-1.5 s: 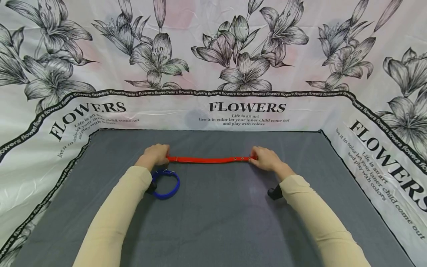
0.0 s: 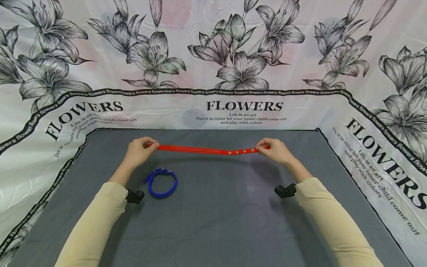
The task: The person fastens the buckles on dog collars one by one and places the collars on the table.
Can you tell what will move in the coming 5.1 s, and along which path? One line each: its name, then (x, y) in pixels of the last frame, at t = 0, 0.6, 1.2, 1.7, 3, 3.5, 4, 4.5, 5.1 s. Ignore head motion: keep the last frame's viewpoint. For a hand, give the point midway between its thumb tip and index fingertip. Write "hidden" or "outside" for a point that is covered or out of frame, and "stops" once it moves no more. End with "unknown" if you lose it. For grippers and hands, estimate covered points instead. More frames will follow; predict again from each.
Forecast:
red dog collar: (207, 151) (208, 154) (209, 163) (211, 175) (213, 176) (212, 175) (210, 170) (210, 173) (211, 176)
left hand: (163, 144) (169, 140) (178, 139) (191, 142) (208, 145) (210, 147) stops
right hand: (258, 148) (254, 139) (243, 137) (233, 139) (218, 150) stops

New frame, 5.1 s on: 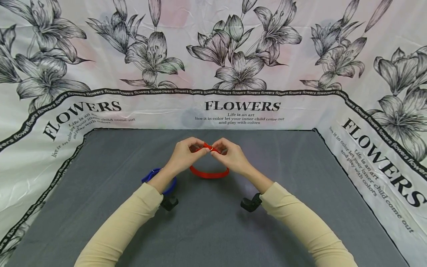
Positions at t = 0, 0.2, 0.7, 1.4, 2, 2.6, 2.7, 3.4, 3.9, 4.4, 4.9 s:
red dog collar: (209, 176) (210, 176) (209, 178) (207, 177) (206, 180) (204, 180) (203, 178) (201, 177) (201, 178) (201, 177) (199, 174)
left hand: (211, 148) (211, 145) (210, 143) (208, 141) (212, 149) (210, 148) (209, 146) (210, 147) (210, 145) (207, 140) (198, 132)

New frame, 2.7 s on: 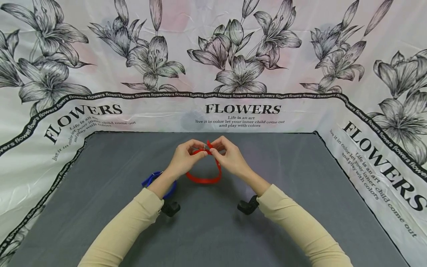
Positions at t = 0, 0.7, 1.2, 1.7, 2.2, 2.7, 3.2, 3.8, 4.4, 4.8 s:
left hand: (210, 149) (211, 150) (211, 148) (207, 143) (199, 135) (204, 140) (201, 137) (204, 139) (208, 143) (210, 150)

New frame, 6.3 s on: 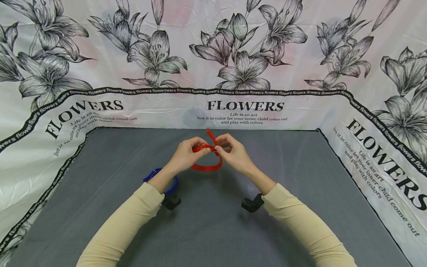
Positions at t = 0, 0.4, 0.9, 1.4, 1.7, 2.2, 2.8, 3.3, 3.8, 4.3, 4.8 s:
right hand: (219, 145) (219, 147) (221, 147) (222, 146) (222, 139) (220, 140) (222, 148) (219, 148) (222, 150) (221, 150) (223, 157)

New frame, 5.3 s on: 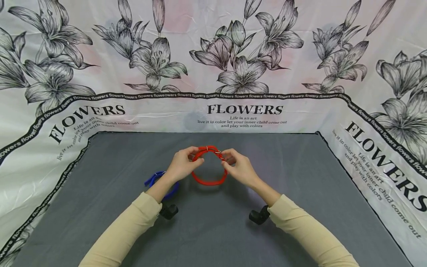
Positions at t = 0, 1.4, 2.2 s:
red dog collar: (209, 183) (214, 189) (216, 195)
left hand: (206, 154) (206, 167) (208, 173)
right hand: (225, 158) (227, 165) (228, 170)

